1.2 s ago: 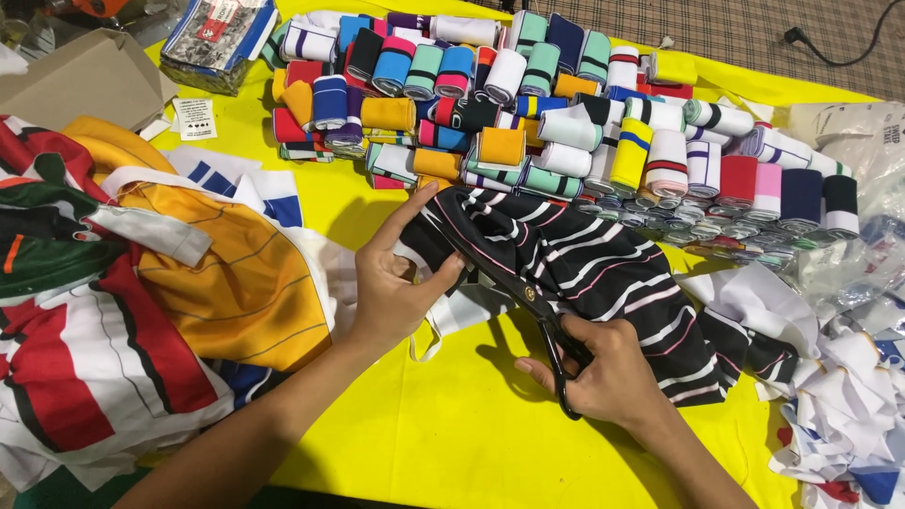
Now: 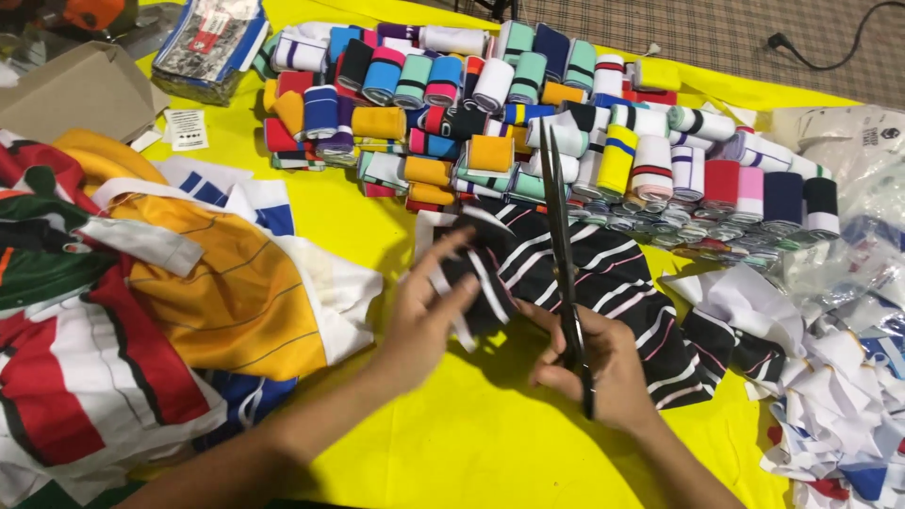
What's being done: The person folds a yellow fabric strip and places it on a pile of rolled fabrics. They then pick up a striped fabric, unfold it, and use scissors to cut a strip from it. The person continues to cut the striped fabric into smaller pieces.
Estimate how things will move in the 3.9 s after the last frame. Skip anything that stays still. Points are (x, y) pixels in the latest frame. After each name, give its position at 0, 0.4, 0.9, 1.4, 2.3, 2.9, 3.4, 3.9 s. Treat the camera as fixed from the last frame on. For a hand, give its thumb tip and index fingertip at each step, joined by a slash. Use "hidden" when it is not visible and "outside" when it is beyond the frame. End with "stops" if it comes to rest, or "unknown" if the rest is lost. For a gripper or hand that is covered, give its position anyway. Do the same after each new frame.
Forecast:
black scissors: (567, 283) (573, 274) (574, 289) (545, 301) (543, 298) (553, 288) (559, 306) (600, 259)
black fabric with white and pink stripes: (601, 283) (594, 288) (534, 283) (556, 297) (563, 307) (548, 298) (532, 291) (537, 289)
left hand: (477, 281)/(470, 235) (474, 284)/(445, 222) (360, 222)/(297, 176) (430, 234)/(396, 188) (448, 310)/(447, 294) (423, 275)/(414, 240) (489, 399)/(461, 404) (495, 348)/(488, 297)
right hand: (534, 374)/(555, 357) (528, 333)/(552, 356) (551, 340)/(578, 358) (536, 358)/(563, 369) (537, 347)/(552, 350) (546, 340)/(554, 336) (532, 338)/(537, 335) (562, 330)/(561, 327)

